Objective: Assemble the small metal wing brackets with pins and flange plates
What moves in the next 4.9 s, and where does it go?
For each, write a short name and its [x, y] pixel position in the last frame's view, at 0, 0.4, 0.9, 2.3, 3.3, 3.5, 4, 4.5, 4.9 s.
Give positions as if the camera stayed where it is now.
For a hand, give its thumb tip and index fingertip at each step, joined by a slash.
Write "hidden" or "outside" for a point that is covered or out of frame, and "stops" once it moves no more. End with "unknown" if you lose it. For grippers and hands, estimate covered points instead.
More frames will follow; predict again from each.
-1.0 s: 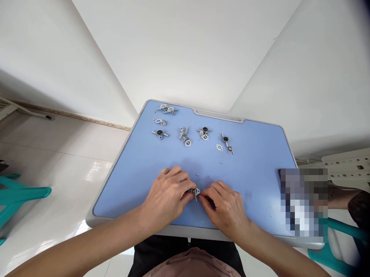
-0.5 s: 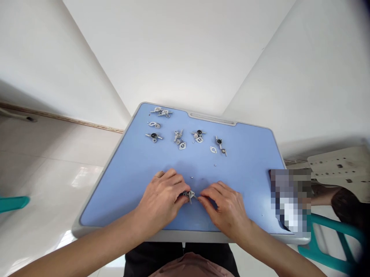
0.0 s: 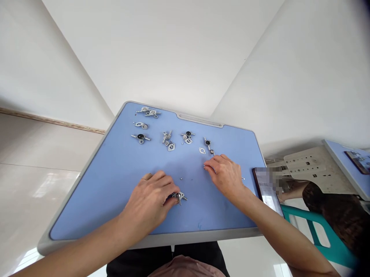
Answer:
small clear-handled screwdriver: [243, 179] hidden hidden hidden hidden hidden [207, 178] [206, 185] [196, 199]
tiny metal screw: [204, 165] [193, 182] [180, 191] hidden hidden hidden hidden hidden hidden
right hand: [207, 166]/[206, 168] [197, 178]/[194, 182] [187, 191]/[181, 194] [186, 188]/[189, 196] [187, 190]/[189, 197] [185, 190]/[188, 196] [193, 178]/[188, 180] [203, 189]/[195, 183] [193, 203]/[183, 200]

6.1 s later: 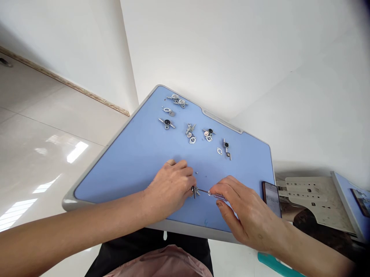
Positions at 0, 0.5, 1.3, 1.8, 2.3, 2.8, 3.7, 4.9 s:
right hand: [220, 199]/[209, 197] [218, 190]/[220, 194] [214, 193]/[228, 199] [213, 194]/[221, 193] [214, 194]/[222, 197] [210, 196]/[225, 200] [212, 189]/[223, 195] [215, 194]/[219, 192]

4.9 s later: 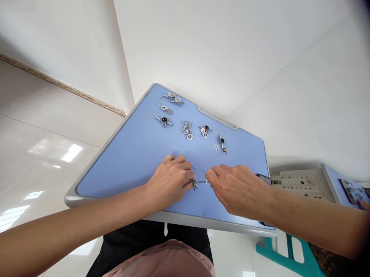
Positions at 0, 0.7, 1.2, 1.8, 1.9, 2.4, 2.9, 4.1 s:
small clear-handled screwdriver: [208, 182] [209, 182] [208, 184] [209, 182] [211, 183] [209, 183] [223, 175] hidden
right hand: [212, 185]/[216, 184] [207, 184]/[218, 183] [211, 187]/[217, 186] [211, 184]/[222, 185] [211, 187]/[220, 184] [218, 186]/[217, 185] [224, 176]/[230, 180] [202, 169]/[197, 170]

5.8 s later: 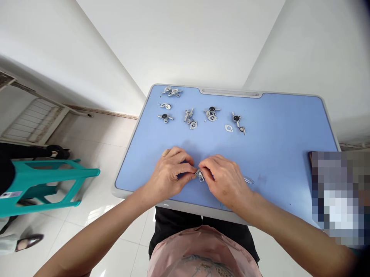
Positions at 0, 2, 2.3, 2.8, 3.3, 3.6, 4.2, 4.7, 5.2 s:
right hand: [203, 166]/[200, 172] [157, 166]/[154, 171] [206, 170]/[199, 175] [202, 171]/[197, 176] [204, 171]/[200, 175] [203, 169]/[201, 177] [205, 168]/[204, 175] [201, 166]/[202, 173] [202, 169]/[200, 176]

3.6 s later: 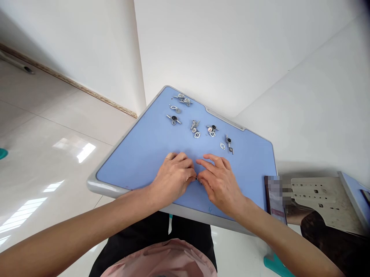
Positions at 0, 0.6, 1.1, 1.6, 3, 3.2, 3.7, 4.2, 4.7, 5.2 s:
metal wing bracket with flange plate: [198, 179] [199, 179] [198, 177] [198, 178] [201, 181] [200, 181] [199, 182] [198, 181] [200, 176] [204, 174]
left hand: [194, 173]/[194, 180] [194, 172]/[194, 180] [195, 172]/[193, 179] [195, 175]/[194, 178] [197, 179]/[206, 178] [195, 180]/[204, 180] [194, 181]/[202, 184] [195, 183]/[202, 182] [197, 185]/[198, 188] [201, 180]/[201, 182]
right hand: [204, 175]/[200, 182] [205, 174]/[201, 181] [200, 173]/[200, 178] [202, 175]/[199, 181] [202, 180]/[199, 180] [202, 180]/[198, 180] [201, 181]/[198, 182] [202, 181]/[199, 181] [206, 176]/[202, 178] [210, 174]/[206, 176]

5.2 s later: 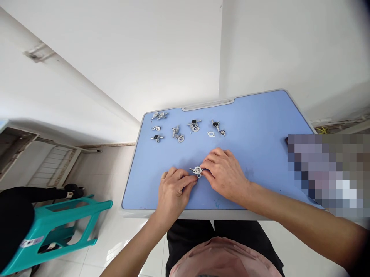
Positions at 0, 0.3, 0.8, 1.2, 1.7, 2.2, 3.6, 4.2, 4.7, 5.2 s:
left hand: [194, 178]/[198, 180] [188, 178]/[191, 179] [190, 175]/[195, 177] [191, 175]/[195, 180] [193, 179]/[195, 172] [199, 182]/[198, 171] [192, 176]/[195, 174] stops
right hand: [202, 169]/[203, 171] [201, 172]/[204, 175] [201, 175]/[203, 177] [202, 175]/[203, 177] [201, 175]/[203, 177] [206, 174]/[203, 168] [196, 176]/[200, 178] [199, 178]/[205, 179] [198, 173]/[202, 171] [189, 180]/[202, 174]

